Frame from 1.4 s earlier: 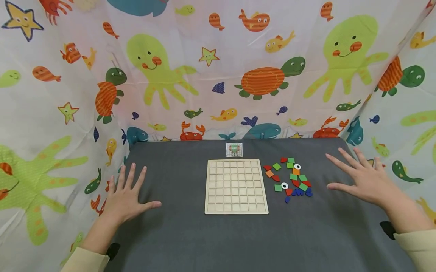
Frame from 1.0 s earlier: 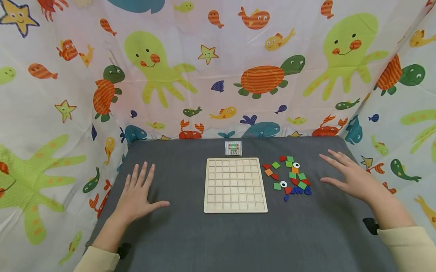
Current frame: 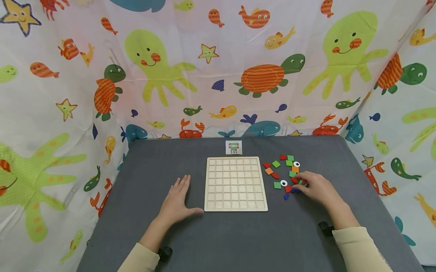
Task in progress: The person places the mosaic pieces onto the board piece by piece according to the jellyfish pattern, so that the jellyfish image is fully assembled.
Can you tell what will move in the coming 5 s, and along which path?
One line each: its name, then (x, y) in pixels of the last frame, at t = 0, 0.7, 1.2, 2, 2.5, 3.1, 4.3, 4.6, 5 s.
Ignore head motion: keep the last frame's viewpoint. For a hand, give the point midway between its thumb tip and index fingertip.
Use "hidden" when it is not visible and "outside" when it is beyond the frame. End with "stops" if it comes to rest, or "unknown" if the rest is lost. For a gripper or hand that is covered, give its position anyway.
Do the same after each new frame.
red quarter-circle tile: (288, 189) (288, 189) (288, 187) (287, 177) (276, 169) (267, 166) (250, 163) (248, 164) (247, 166)
left hand: (198, 192) (210, 196) (213, 196) unknown
right hand: (294, 182) (287, 188) (288, 187) (287, 178) (276, 170) (267, 167) (249, 164) (247, 165) (247, 167)

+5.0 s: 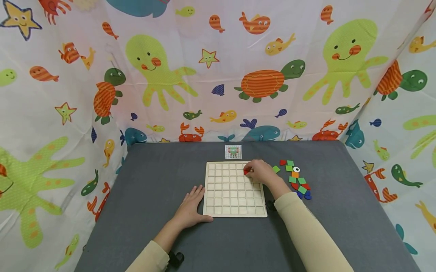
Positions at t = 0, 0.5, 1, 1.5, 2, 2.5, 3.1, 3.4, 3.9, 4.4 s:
light green square tile: (276, 169) (276, 169) (276, 169) (276, 169) (276, 169) (276, 170) (272, 166) (268, 165) (258, 163) (249, 165)
right hand: (246, 172) (247, 173) (258, 168) (272, 168) (276, 168) (276, 170) (273, 166) (268, 164) (259, 163) (250, 166)

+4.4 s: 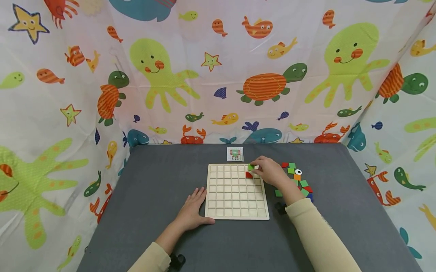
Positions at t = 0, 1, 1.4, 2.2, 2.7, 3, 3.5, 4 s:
light green square tile: (251, 168) (242, 174) stops
right hand: (252, 168) (243, 174) (243, 175) (242, 173) (254, 172) (263, 173) (273, 183) (279, 193)

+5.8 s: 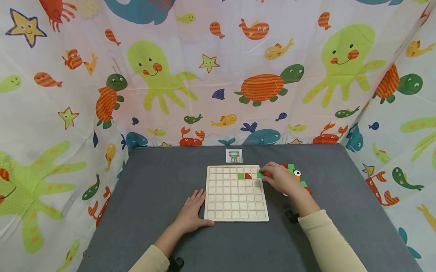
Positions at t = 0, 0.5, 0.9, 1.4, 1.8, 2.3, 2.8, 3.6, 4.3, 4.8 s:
green square tile: (261, 175) (253, 172) (247, 172) (238, 174) (235, 176) stops
right hand: (261, 175) (254, 173) (248, 172) (240, 174) (236, 175) (234, 176) (236, 174) (263, 174) (298, 187) (304, 194)

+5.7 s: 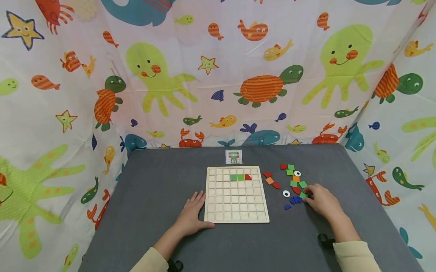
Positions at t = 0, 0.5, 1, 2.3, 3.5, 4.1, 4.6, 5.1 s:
green square tile: (303, 196) (297, 186) (271, 175) (228, 173) (226, 177) stops
right hand: (303, 196) (298, 187) (272, 176) (229, 174) (226, 176) (245, 170) (262, 171) (268, 173)

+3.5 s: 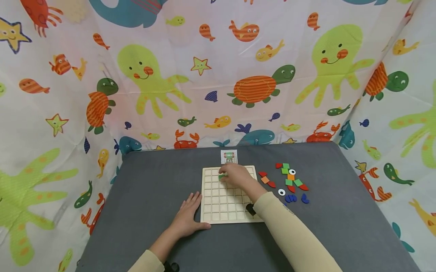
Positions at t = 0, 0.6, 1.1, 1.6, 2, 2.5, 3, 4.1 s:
red quarter-circle tile: (262, 174) hidden hidden (261, 173) (262, 172) (254, 168) (239, 168) (217, 175)
right hand: (222, 177) (240, 170) (257, 171) (263, 173) (262, 173) (253, 168) (240, 169) (218, 175)

